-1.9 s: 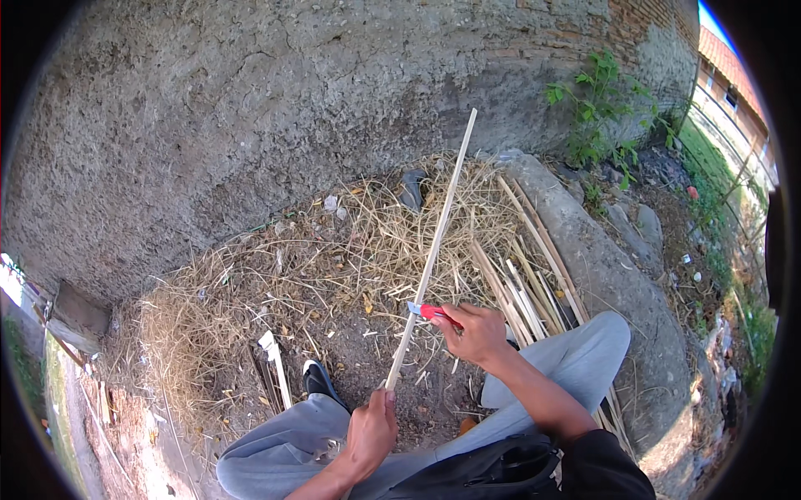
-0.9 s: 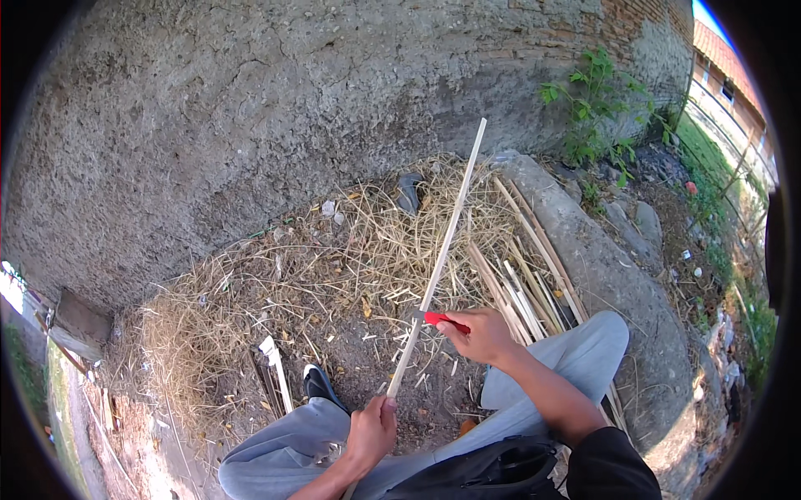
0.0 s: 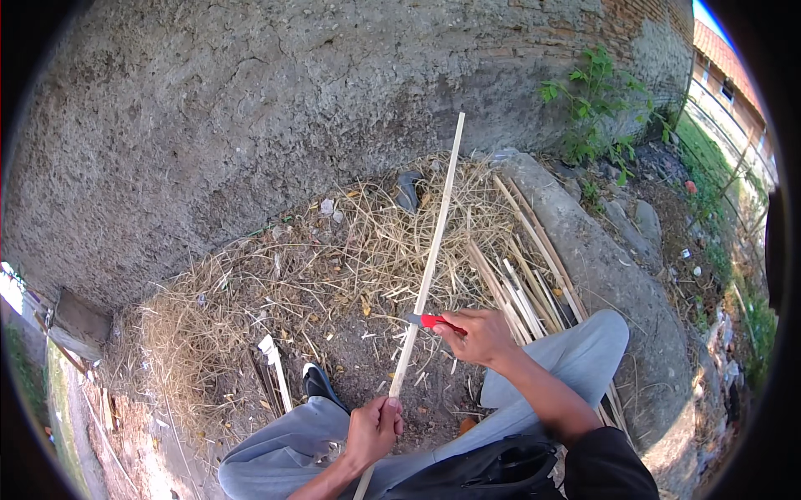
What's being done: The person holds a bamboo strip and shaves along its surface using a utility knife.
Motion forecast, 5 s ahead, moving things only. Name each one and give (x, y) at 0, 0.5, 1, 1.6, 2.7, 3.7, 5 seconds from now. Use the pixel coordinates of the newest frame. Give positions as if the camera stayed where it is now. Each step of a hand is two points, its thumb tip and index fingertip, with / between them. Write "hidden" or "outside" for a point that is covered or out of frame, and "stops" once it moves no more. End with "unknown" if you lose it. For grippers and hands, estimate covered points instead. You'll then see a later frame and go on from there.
long pale bamboo strip: (422, 300) (413, 313) (414, 304) (416, 298) (451, 311) (448, 317) (445, 319)
red utility knife: (436, 322) (433, 313) (528, 250) (433, 329) (464, 296) (466, 297) (467, 289)
left hand: (394, 401)/(399, 414) (392, 401)/(397, 413) (381, 407)/(388, 423) (386, 403)/(393, 418) (414, 414)/(403, 409) (418, 413)/(401, 389) (282, 388)/(297, 388)
right hand: (436, 329)/(445, 317) (433, 318)/(439, 307) (526, 249)/(528, 250) (433, 336)/(438, 325) (448, 303)/(443, 302) (448, 305)/(451, 318) (449, 298)/(451, 308)

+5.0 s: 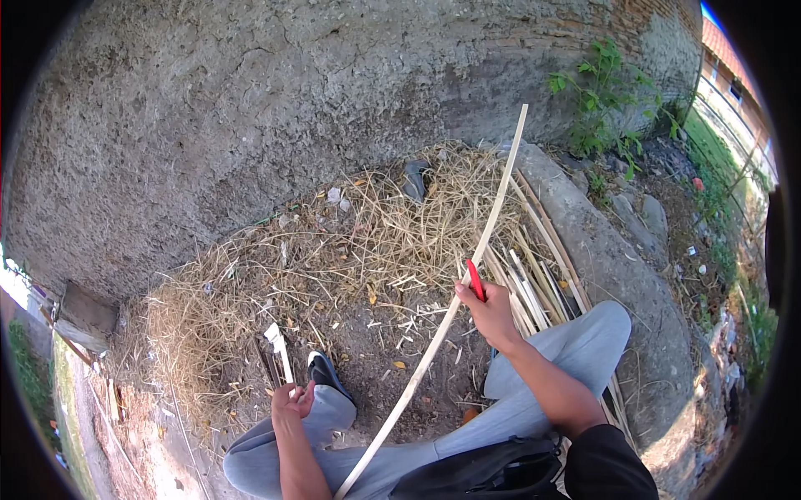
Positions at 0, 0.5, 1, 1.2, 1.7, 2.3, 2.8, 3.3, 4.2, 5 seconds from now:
long pale bamboo strip: (453, 310) (453, 313) (460, 312) (463, 312) (466, 312) (454, 313) (440, 315) (408, 312) (410, 311) (407, 318)
red utility knife: (476, 280) (476, 281) (483, 282) (488, 279) (491, 279) (480, 285) (459, 303) (426, 334) (421, 344) (422, 344)
left hand: (291, 377)/(306, 377) (291, 375)/(305, 370) (300, 363)/(304, 360) (334, 347)/(329, 317) (349, 357)/(359, 328) (424, 357)/(426, 347) (419, 365)/(431, 366) (392, 357)/(405, 364) (390, 367)/(394, 374) (397, 372)/(401, 378)
right hand: (458, 288)/(460, 299) (458, 288)/(460, 300) (465, 288)/(468, 300) (468, 285)/(469, 296) (473, 285)/(473, 294) (461, 294)/(454, 292) (442, 312)/(443, 319) (425, 341)/(428, 326) (420, 354)/(430, 345) (421, 351)/(432, 343)

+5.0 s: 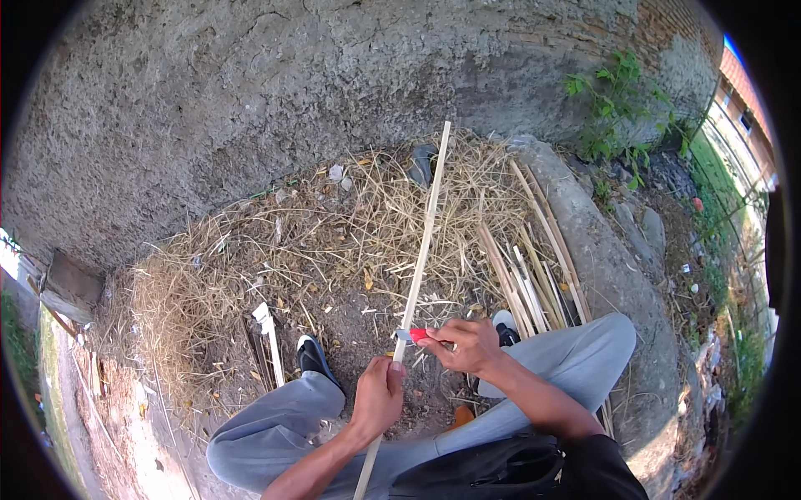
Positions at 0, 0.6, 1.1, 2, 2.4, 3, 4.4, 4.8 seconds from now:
red utility knife: (424, 337) (460, 307) (430, 333) (436, 330) (433, 332) (434, 330) (439, 313) (545, 247)
left hand: (396, 366)/(399, 372) (386, 359)/(397, 374) (391, 363)/(392, 371) (399, 363)/(401, 367) (401, 367)/(400, 368) (400, 372)/(398, 376) (402, 378)/(398, 383) (392, 380)/(389, 384)
right hand: (423, 344)/(435, 337) (455, 315)/(466, 315) (425, 340)/(437, 334) (431, 336)/(444, 329) (432, 340)/(443, 332) (432, 339)/(446, 335) (439, 316)/(448, 311) (540, 249)/(548, 260)

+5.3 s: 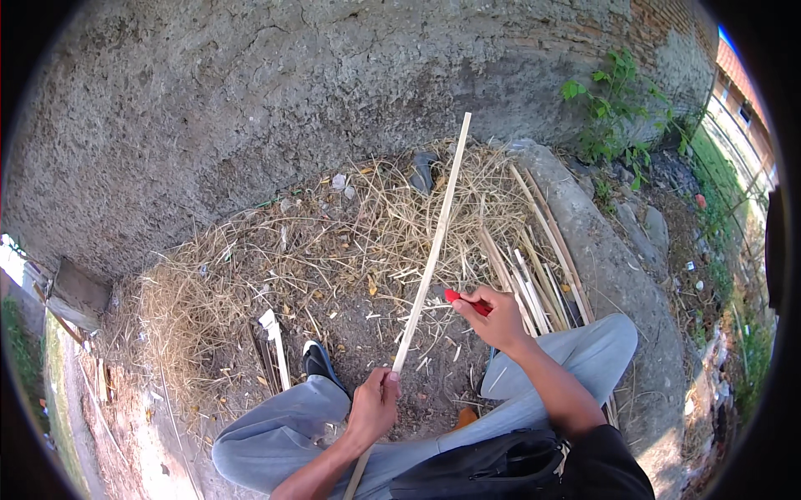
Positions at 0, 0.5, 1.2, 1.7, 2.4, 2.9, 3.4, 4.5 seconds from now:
long pale bamboo strip: (418, 306) (406, 309) (407, 311) (408, 308) (414, 311) (417, 312) (378, 305) (411, 316)
red utility knife: (461, 300) (423, 341) (422, 338) (425, 327) (434, 314) (437, 306) (503, 262) (436, 321)
left hand: (395, 375)/(395, 383) (393, 366)/(395, 366) (397, 371)/(403, 376) (398, 371)/(402, 378) (401, 379)/(405, 387) (403, 389)/(406, 397) (368, 368)/(377, 381) (392, 368)/(403, 379)
right hand: (455, 306)/(467, 304) (418, 348)/(431, 341) (419, 345)/(430, 337) (421, 334)/(432, 326) (428, 319)/(439, 310) (441, 299)/(452, 299) (499, 262)/(508, 273) (432, 327)/(444, 322)

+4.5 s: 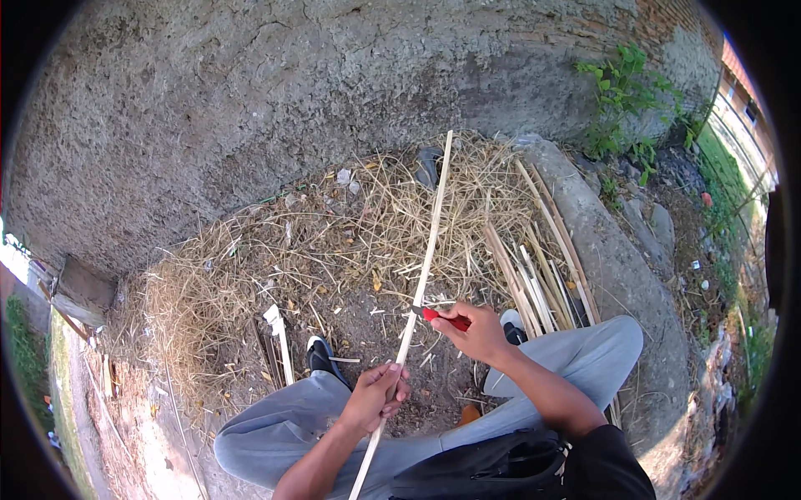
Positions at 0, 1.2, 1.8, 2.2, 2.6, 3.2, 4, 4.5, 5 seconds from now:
long pale bamboo strip: (414, 312) (428, 301) (434, 305) (434, 307) (432, 309) (444, 328) (423, 320) (426, 314) (421, 321)
red utility knife: (439, 317) (456, 299) (456, 302) (456, 302) (455, 303) (454, 308) (442, 316) (442, 326) (440, 327)
left hand: (394, 365)/(406, 376) (405, 375)/(411, 380) (407, 385)/(404, 379) (409, 384)/(403, 378) (407, 379)/(406, 374) (412, 381)/(423, 376) (405, 357)/(418, 365) (408, 358)/(415, 370) (413, 366)/(424, 378)
right hand: (435, 324)/(448, 319) (451, 306)/(464, 302) (451, 308)/(463, 304) (450, 309)/(462, 305) (450, 310)/(464, 305) (446, 312)/(459, 307) (442, 324)/(454, 313) (447, 329)/(457, 323) (454, 329)/(455, 329)

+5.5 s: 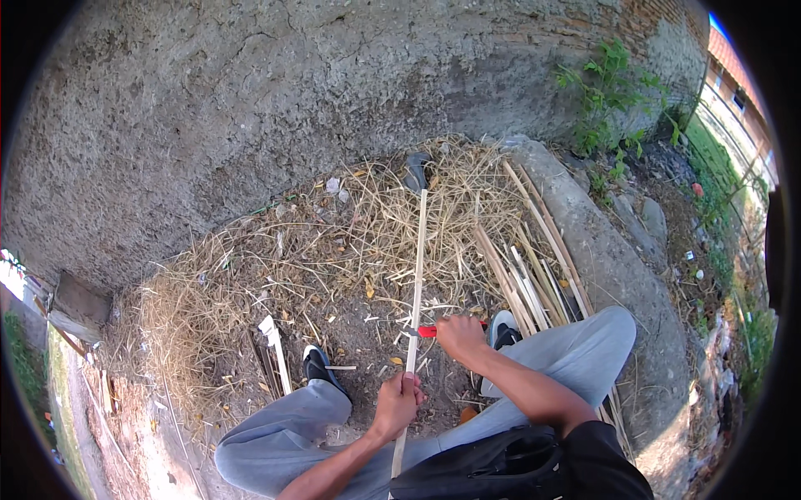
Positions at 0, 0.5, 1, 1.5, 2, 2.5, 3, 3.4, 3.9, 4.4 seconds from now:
long pale bamboo strip: (414, 331) (418, 314) (417, 316) (438, 333) (418, 322) (418, 323) (419, 322) (419, 316) (419, 326) (435, 325)
red utility knife: (433, 331) (472, 286) (435, 331) (461, 298) (440, 321) (437, 327) (461, 299) (437, 325) (437, 324) (478, 277)
left hand: (411, 373)/(419, 385) (401, 373)/(412, 388) (407, 369)/(415, 383) (425, 394)/(432, 408) (406, 377)/(414, 392) (412, 382)/(418, 396) (407, 380)/(417, 396) (407, 379)/(416, 392) (414, 383)/(418, 395) (417, 394)/(421, 407)
right hand: (444, 330)/(445, 333) (480, 292)/(480, 291) (448, 332)/(449, 333) (471, 304)/(472, 305) (454, 326)/(453, 324) (447, 328)/(448, 329) (468, 307)/(467, 304) (449, 327)/(447, 326) (448, 324)/(449, 327) (482, 287)/(484, 286)

